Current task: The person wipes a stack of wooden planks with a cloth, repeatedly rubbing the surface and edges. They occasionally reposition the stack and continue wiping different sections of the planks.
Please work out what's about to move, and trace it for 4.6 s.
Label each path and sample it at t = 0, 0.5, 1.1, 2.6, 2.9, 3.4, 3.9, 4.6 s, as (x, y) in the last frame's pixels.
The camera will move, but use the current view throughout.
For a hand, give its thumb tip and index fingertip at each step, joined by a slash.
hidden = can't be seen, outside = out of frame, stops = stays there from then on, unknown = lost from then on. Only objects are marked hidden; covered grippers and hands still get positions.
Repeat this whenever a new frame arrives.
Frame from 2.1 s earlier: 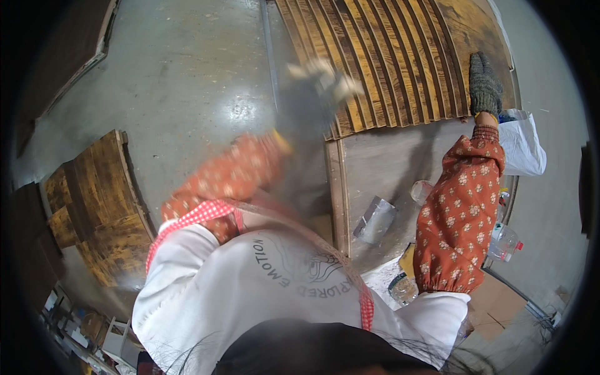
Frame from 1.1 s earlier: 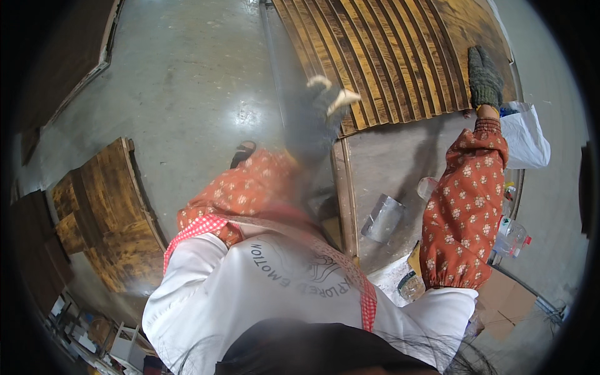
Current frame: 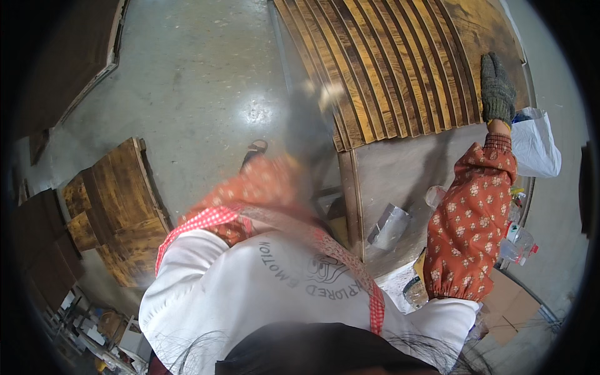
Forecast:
cream wiping cloth: (324, 93) (296, 24) (335, 15) (333, 4) (363, 129) (365, 152) outside (361, 13)
left hand: (331, 99)/(329, 80) (296, 33)/(291, 23) (353, 45)/(355, 19) (355, 27)/(357, 25) (360, 167)/(379, 154) (350, 187)/(374, 175) (338, 1)/outside (368, 50)/(386, 45)
right hand: (482, 64)/(489, 55) (486, 69)/(491, 62) (492, 76)/(496, 71) (478, 64)/(485, 63) (472, 56)/(478, 56) (462, 58)/(465, 62) (468, 64)/(481, 58) (477, 82)/(487, 77)

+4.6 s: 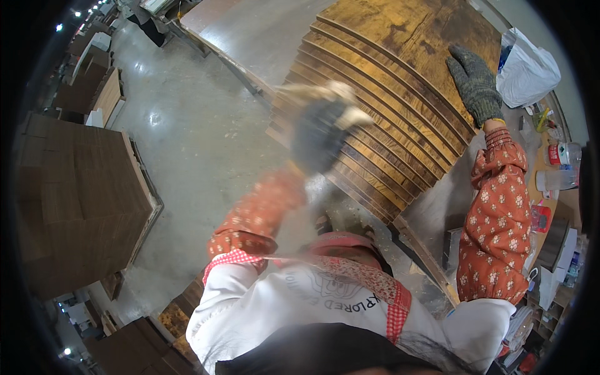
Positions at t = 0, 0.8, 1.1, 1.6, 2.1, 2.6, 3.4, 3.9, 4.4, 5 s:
cream wiping cloth: (330, 97) (237, 63) (259, 37) outside outside (516, 88) (526, 137) (488, 140) (477, 149) (528, 176)
left hand: (357, 123)/(366, 113) (243, 69)/(236, 57) (257, 45)/(250, 24) (351, 17)/outside outside outside outside outside outside outside
right hand: (450, 62)/(453, 47) (447, 65)/(449, 53) (442, 66)/(443, 52) (382, 9)/outside outside (516, 88)/(517, 90) (524, 127)/(518, 136) (472, 141)/(495, 146) (468, 151)/(482, 156) (528, 189)/(540, 183)

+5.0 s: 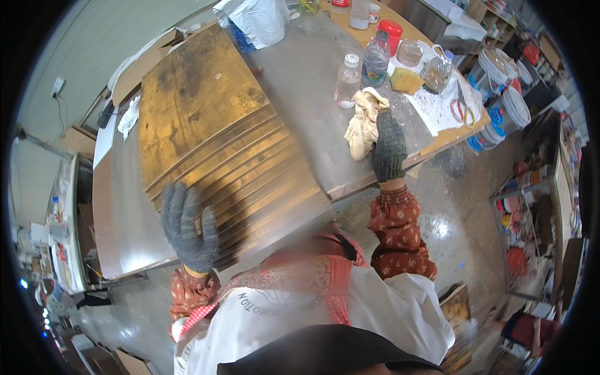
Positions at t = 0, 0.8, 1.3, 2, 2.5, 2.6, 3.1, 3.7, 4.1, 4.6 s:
cream wiping cloth: (364, 122) (348, 115) (367, 139) (374, 161) (366, 179) (370, 176) (384, 153) (351, 78) (409, 88) (397, 166)
small clear bottle with white cap: (347, 82) (347, 82) (347, 82) (347, 82) (347, 82) (347, 82) (347, 82) (352, 101) (359, 101) (349, 114)
left hand: (205, 210)/(194, 190) (344, 137)/(336, 118) (322, 119)/(314, 95) (374, 161)/(369, 152) (361, 178)/(349, 162) (373, 168)/(359, 148) (370, 157)/(360, 129) (252, 209)/(242, 201) (344, 146)/(339, 112) (372, 146)/(372, 128)
right hand: (374, 126)/(374, 108) (364, 136)/(363, 117) (387, 124)/(385, 114) (401, 128)/(414, 98) (374, 192)/(373, 141) (371, 192)/(374, 140) (380, 159)/(369, 134) (353, 89)/(342, 71) (395, 95)/(399, 73) (392, 145)/(384, 137)

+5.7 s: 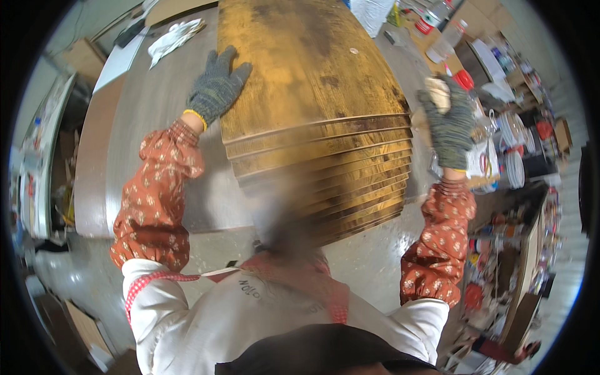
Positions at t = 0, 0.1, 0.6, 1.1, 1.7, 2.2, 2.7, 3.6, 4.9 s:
cream wiping cloth: (438, 94) (384, 98) (374, 107) (399, 107) (406, 113) (408, 118) (392, 131) (427, 135) (279, 164)
left hand: (247, 69)/(232, 50) (245, 67)/(228, 51) (253, 70)/(241, 54) (255, 72)/(245, 56) (257, 78)/(252, 59) (252, 77)/(249, 59) (248, 78)/(249, 61) (248, 82)/(251, 63) (273, 100)/(280, 82)
right hand: (425, 95)/(436, 82) (376, 108)/(383, 89) (370, 118)/(371, 104) (386, 119)/(387, 102) (391, 120)/(399, 106) (384, 129)/(391, 113) (374, 141)/(384, 124) (422, 133)/(430, 120) (280, 180)/(284, 163)

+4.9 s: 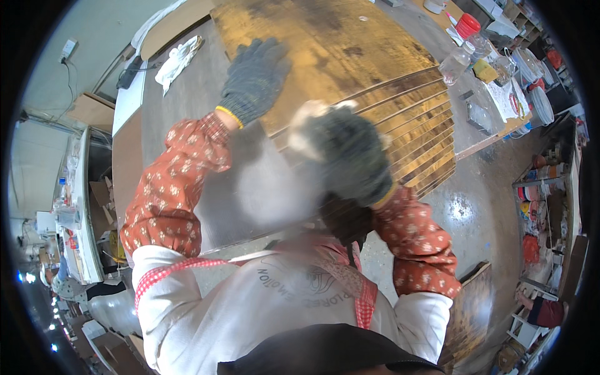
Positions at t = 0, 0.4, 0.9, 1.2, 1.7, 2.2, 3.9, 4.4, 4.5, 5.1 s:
cream wiping cloth: (309, 127) (316, 120) (279, 146) (284, 119) (297, 131) (320, 112) (316, 157) (261, 181) (274, 187) (331, 191)
left hand: (285, 67)/(285, 49) (299, 63)/(300, 45) (306, 67)/(308, 47) (305, 70)/(310, 51) (301, 62)/(307, 50) (264, 90)/(264, 77) (235, 93)/(240, 80) (239, 100)/(239, 84) (240, 93)/(238, 77) (263, 101)/(265, 86)
right hand: (314, 145)/(314, 124) (311, 139)/(315, 117) (277, 165)/(273, 138) (279, 137)/(270, 112) (306, 156)/(285, 137) (340, 136)/(317, 113) (318, 184)/(287, 179) (288, 214)/(259, 200) (298, 216)/(265, 199) (329, 195)/(302, 188)

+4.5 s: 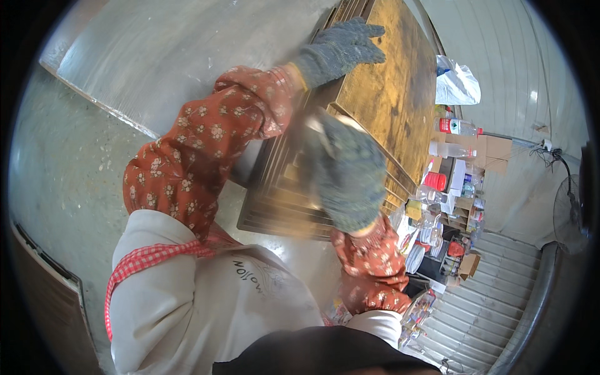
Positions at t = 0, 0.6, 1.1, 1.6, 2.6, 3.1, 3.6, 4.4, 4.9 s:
cream wiping cloth: (336, 124) (365, 171) (380, 192) (361, 176) (405, 174) (393, 186) (357, 225) (383, 191) (384, 203)
left hand: (373, 51)/(384, 46) (366, 69)/(381, 69) (369, 91)/(375, 79) (355, 118)/(365, 110) (330, 108)/(337, 93) (333, 113)/(339, 96) (330, 110)/(341, 93) (325, 108)/(333, 91) (323, 105)/(337, 91)
right hand: (315, 157)/(320, 121) (350, 169)/(353, 149) (369, 187)/(381, 173) (335, 183)/(339, 165) (392, 174)/(399, 167) (373, 188)/(379, 177) (375, 185)/(380, 179) (343, 193)/(380, 188) (372, 201)/(388, 198)

